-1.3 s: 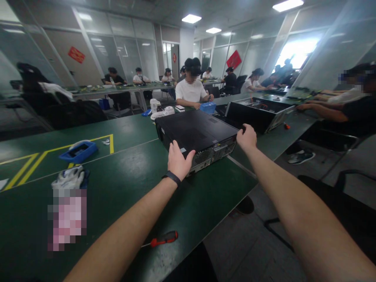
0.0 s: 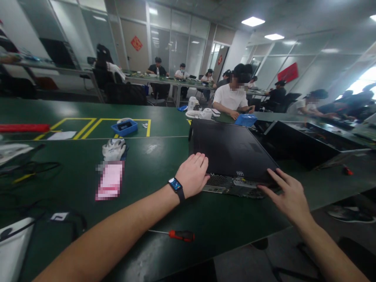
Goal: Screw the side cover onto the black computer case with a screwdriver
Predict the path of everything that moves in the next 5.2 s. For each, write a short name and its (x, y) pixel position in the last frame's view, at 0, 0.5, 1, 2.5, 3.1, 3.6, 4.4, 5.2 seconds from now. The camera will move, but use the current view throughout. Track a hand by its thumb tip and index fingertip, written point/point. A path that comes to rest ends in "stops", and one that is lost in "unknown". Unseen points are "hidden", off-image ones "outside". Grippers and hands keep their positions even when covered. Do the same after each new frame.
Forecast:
black computer case: (230, 158) (198, 160) (177, 153) (172, 162) stops
black vented side cover: (228, 147) (199, 147) (180, 139) (178, 137) (178, 137) (178, 138) (177, 150) (176, 146)
left hand: (209, 175)/(208, 158) (173, 181)/(171, 163) (154, 171)/(150, 154) (153, 166)/(150, 151) (151, 165)/(150, 152) (149, 165)/(150, 155) (153, 190)/(145, 169) (153, 178)/(147, 162)
right hand: (262, 184)/(266, 169) (230, 186)/(236, 169) (206, 170)/(212, 156) (204, 169)/(208, 155) (211, 166)/(208, 156) (213, 166)/(208, 158) (211, 192)/(219, 173) (200, 169)/(202, 156)

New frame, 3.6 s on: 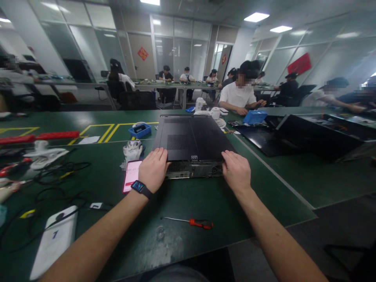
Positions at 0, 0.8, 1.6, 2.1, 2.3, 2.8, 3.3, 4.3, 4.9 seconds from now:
black vented side cover: (192, 136) (193, 146) (191, 143) (191, 142) (191, 143) (191, 142) (192, 145) (190, 142) (190, 142)
left hand: (168, 161)/(167, 152) (174, 182)/(165, 164) (173, 172)/(166, 158) (174, 173)/(167, 156) (173, 174)/(167, 158) (173, 173)/(168, 158) (171, 173)/(168, 160) (170, 173)/(164, 160) (171, 170)/(165, 158)
right hand: (226, 161)/(221, 153) (226, 183)/(233, 164) (215, 162)/(216, 151) (210, 161)/(212, 152) (202, 170)/(212, 153) (200, 176)/(212, 154) (208, 171)/(213, 157) (207, 163)/(209, 152) (209, 163)/(209, 154)

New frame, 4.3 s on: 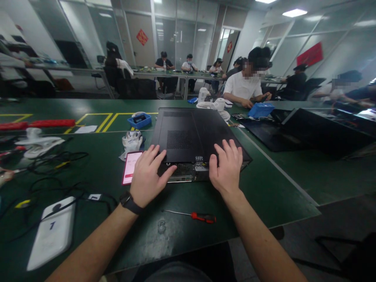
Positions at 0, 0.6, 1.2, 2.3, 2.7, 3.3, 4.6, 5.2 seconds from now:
orange and black screwdriver: (194, 215) (194, 215) (194, 215) (193, 214) (195, 215) (205, 204) (213, 189) (214, 190)
small screw: hidden hidden hidden hidden hidden (179, 182) (196, 159) (196, 158)
left hand: (173, 166)/(166, 152) (174, 163)/(167, 150) (177, 158)/(169, 146) (162, 213)/(164, 202) (163, 210)/(163, 214) (177, 183)/(178, 182) (194, 158)/(193, 159) (193, 158)/(193, 159)
right hand: (213, 156)/(215, 145) (214, 157)/(215, 148) (213, 150)/(214, 141) (196, 222)/(195, 214) (196, 219)/(195, 215) (206, 208)/(203, 203) (216, 197)/(217, 191) (216, 197)/(218, 192)

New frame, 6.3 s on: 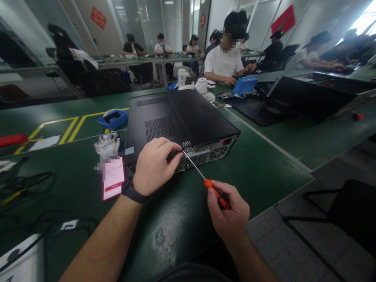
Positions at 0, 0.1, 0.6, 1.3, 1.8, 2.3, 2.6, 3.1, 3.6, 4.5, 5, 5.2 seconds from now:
left hand: (179, 153)/(179, 151) (180, 153)/(179, 152) (180, 153)/(179, 151) (180, 152)/(179, 151) (179, 151)/(179, 150) (179, 151)/(179, 149) (179, 151)/(179, 149) (178, 151)/(179, 150) (178, 152)/(179, 149) (175, 153)/(177, 141) stops
right hand: (212, 189)/(212, 184) (211, 189)/(212, 184) (211, 189)/(211, 184) (211, 189)/(211, 184) (212, 189)/(212, 184) (212, 191)/(212, 185) (212, 190)/(212, 185) (211, 190)/(212, 185) (209, 192)/(212, 186) (214, 200)/(220, 186) (212, 202)/(216, 191) (213, 200)/(215, 192)

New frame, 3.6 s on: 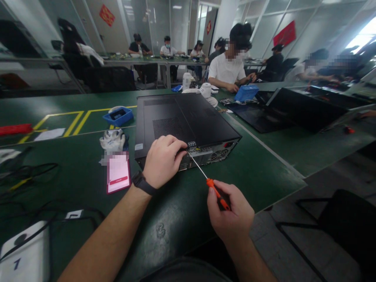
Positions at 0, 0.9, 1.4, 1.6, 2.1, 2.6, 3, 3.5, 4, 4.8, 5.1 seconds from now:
left hand: (184, 151)/(185, 148) (181, 152)/(183, 141) stops
right hand: (212, 189)/(215, 184) (217, 196)/(223, 184) (215, 198)/(220, 187) (216, 196)/(218, 189) (217, 198)/(219, 187) (219, 200)/(220, 188) (220, 200)/(222, 187) (216, 201)/(218, 189) stops

